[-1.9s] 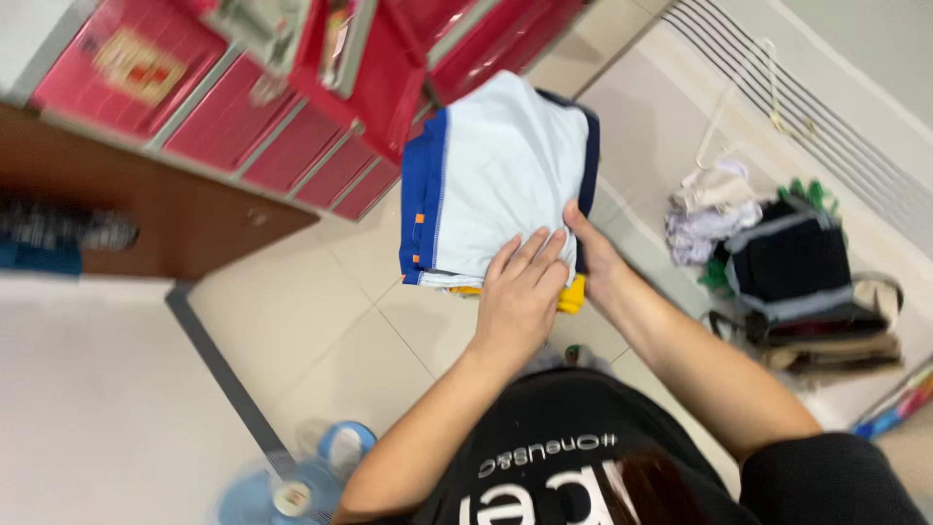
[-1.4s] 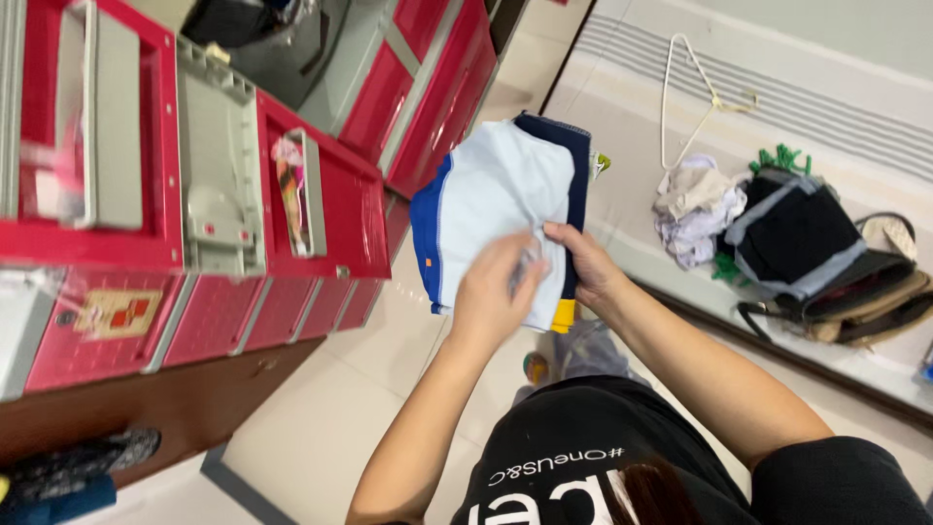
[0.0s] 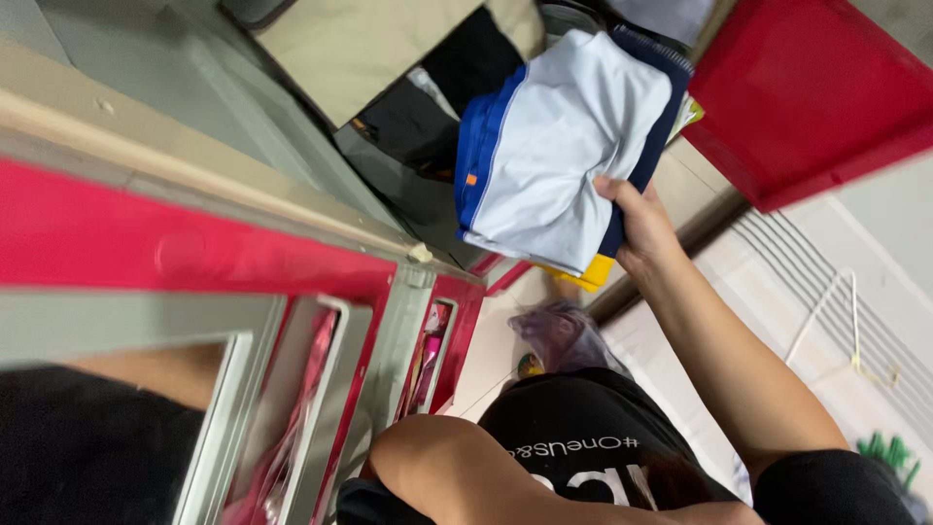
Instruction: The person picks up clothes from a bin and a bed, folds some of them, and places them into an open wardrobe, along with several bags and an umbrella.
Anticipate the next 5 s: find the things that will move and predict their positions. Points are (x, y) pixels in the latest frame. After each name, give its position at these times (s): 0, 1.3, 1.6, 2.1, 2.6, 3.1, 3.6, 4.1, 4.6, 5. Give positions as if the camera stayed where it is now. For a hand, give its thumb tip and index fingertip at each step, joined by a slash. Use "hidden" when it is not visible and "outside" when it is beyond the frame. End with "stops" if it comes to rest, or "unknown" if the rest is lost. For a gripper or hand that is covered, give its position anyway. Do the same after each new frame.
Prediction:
folded navy and yellow shorts stack: (566, 153) (464, 148) (463, 141) (470, 120) (451, 98) (417, 142) (434, 142) (433, 139) (412, 119) (411, 143)
folded clothes stack with blue striped top: (688, 112) (445, 65) (451, 66) (450, 43) outside outside outside outside (501, 16) (498, 13)
right hand: (599, 185)/(601, 155) (462, 55)/(436, 17) (461, 118)/(450, 66) (475, 88)/(468, 54) outside outside outside (523, 14)/outside (505, 33)/(504, 7) (489, 47)/(485, 16)

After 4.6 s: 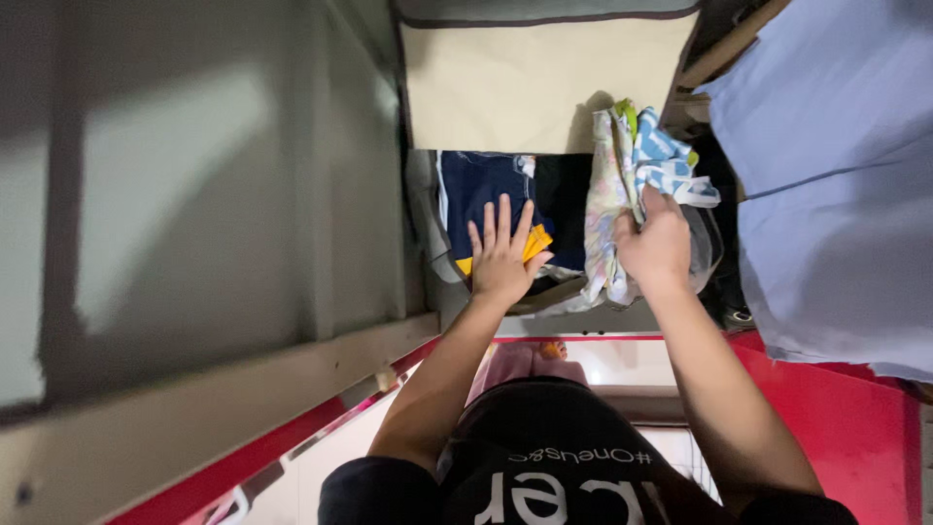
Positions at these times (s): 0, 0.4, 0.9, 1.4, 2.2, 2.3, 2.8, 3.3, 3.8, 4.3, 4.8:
folded clothes stack with blue striped top: (634, 193) (633, 193) (598, 202) (600, 209) (641, 215) (633, 210) (569, 213) (572, 216) (574, 218) (580, 208) (593, 203)
gray fabric storage box with lid: (547, 182) (547, 182) (547, 182) (547, 182) (547, 182) (547, 182) (547, 182) (533, 164) (540, 167) stops
left hand: (538, 247)/(517, 199) (475, 240)/(489, 190) (523, 218)/(510, 222) (573, 220)/(517, 215) (605, 232)/(608, 203) (593, 223)/(593, 194) (542, 203)/(538, 187) (548, 197)/(542, 176) (552, 180)/(547, 169) (548, 169)/(543, 156) (608, 204)/(589, 160)
right hand: (625, 212)/(644, 185) (599, 214)/(620, 182) (547, 224)/(573, 192) (641, 232)/(655, 219) (719, 206)/(665, 194) (679, 210)/(652, 188) (657, 164)/(658, 132) (648, 115)/(635, 91) (636, 103)/(663, 68) (647, 72)/(648, 74) (639, 104)/(643, 85)

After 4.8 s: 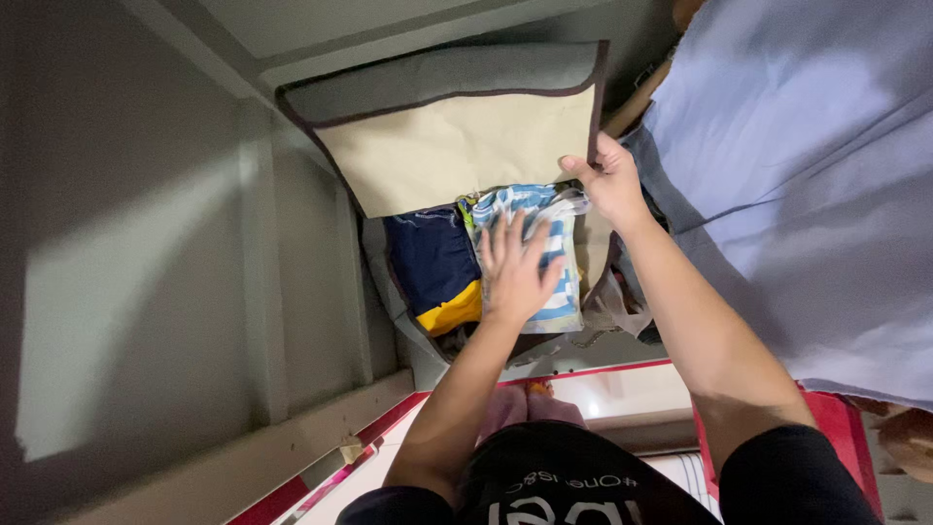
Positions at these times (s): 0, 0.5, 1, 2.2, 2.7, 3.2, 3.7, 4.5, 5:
folded clothes stack with blue striped top: (536, 255) (533, 247) hidden (519, 246) (519, 246) (517, 236) (525, 246) (514, 253) (513, 244)
gray fabric storage box with lid: (485, 226) (482, 233) (492, 264) (481, 250) (485, 232) (483, 232) (486, 234) stops
left hand: (550, 254)/(526, 217) (561, 221)/(538, 178) (532, 236)/(514, 191) (482, 198)/(440, 159) (471, 211)/(437, 161) (519, 288)/(554, 252) (509, 229)/(499, 196) (491, 290)/(476, 278) (471, 330)/(479, 325)
right hand: (562, 165)/(564, 148) (573, 175)/(572, 163) (620, 220)/(614, 226) (565, 255)/(565, 211) (578, 260)/(587, 195) (571, 287)/(568, 262) (527, 286)/(521, 230) (501, 268)/(524, 193) (498, 262)/(531, 190)

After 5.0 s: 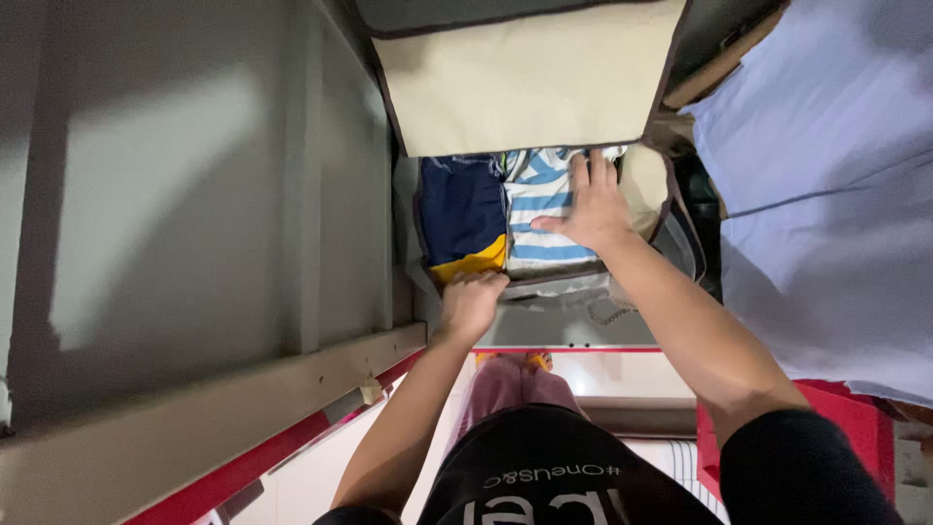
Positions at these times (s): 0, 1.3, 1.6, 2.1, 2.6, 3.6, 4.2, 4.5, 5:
left hand: (495, 292)/(504, 287) (431, 250)/(423, 256) (414, 248)/(407, 233) (405, 248)/(402, 242) (423, 251)/(408, 235) (472, 256)/(477, 244) (477, 255)/(479, 240) (483, 258)/(481, 246) (491, 296)/(497, 285)
right hand: (534, 224)/(581, 151) (543, 268)/(529, 248) (546, 278)/(546, 264) (612, 271)/(607, 250) (612, 265)/(602, 251) (603, 259)/(605, 244) (536, 298)/(535, 285) (546, 289)/(539, 277) (532, 296)/(554, 302)

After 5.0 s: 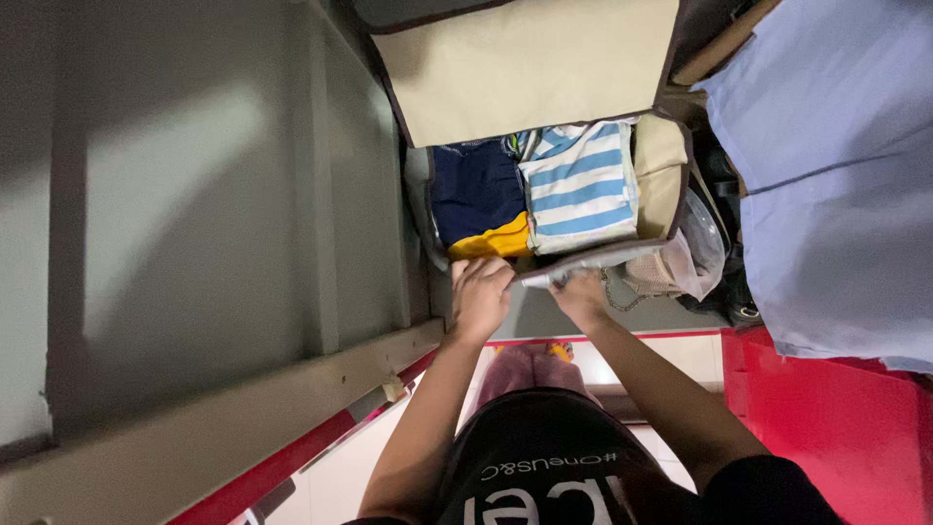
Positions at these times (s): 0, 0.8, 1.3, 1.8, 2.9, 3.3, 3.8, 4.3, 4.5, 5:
gray fabric storage box with lid: (547, 168) (544, 170) (558, 166) (562, 195) stops
left hand: (504, 287)/(510, 275) (424, 195)/(410, 174) (557, 198)/(550, 186) (644, 208)/(635, 150) outside outside outside outside outside outside
right hand: (547, 284)/(570, 290) (531, 279)/(560, 257) (536, 293)/(555, 287) (640, 392)/(659, 384) outside outside outside outside outside outside

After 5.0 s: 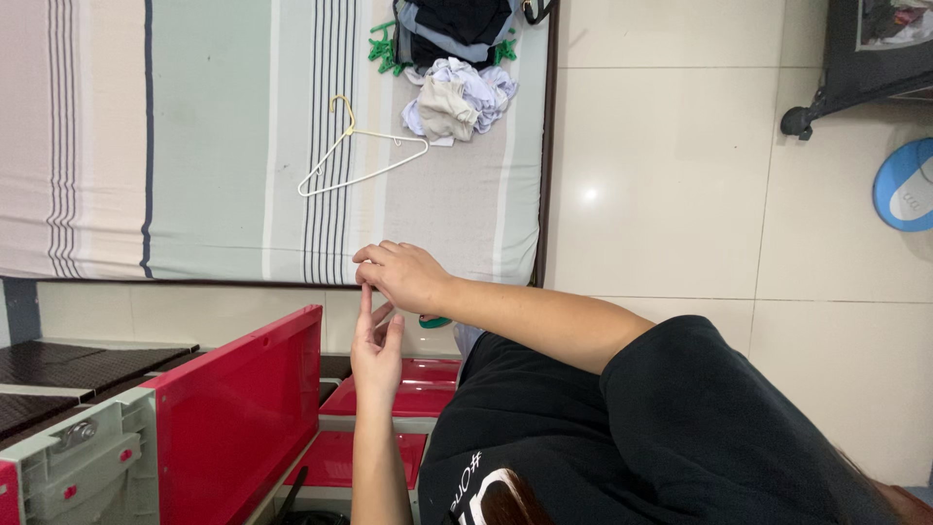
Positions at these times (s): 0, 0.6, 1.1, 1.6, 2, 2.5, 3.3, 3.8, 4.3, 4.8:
left hand: (399, 317)/(365, 282) (392, 335)/(357, 303) (352, 368)/(318, 343) outside outside outside outside outside outside outside/(469, 521)
right hand: (372, 285)/(366, 280) (365, 304)/(363, 301) (322, 346)/(317, 342) outside outside outside outside outside outside outside

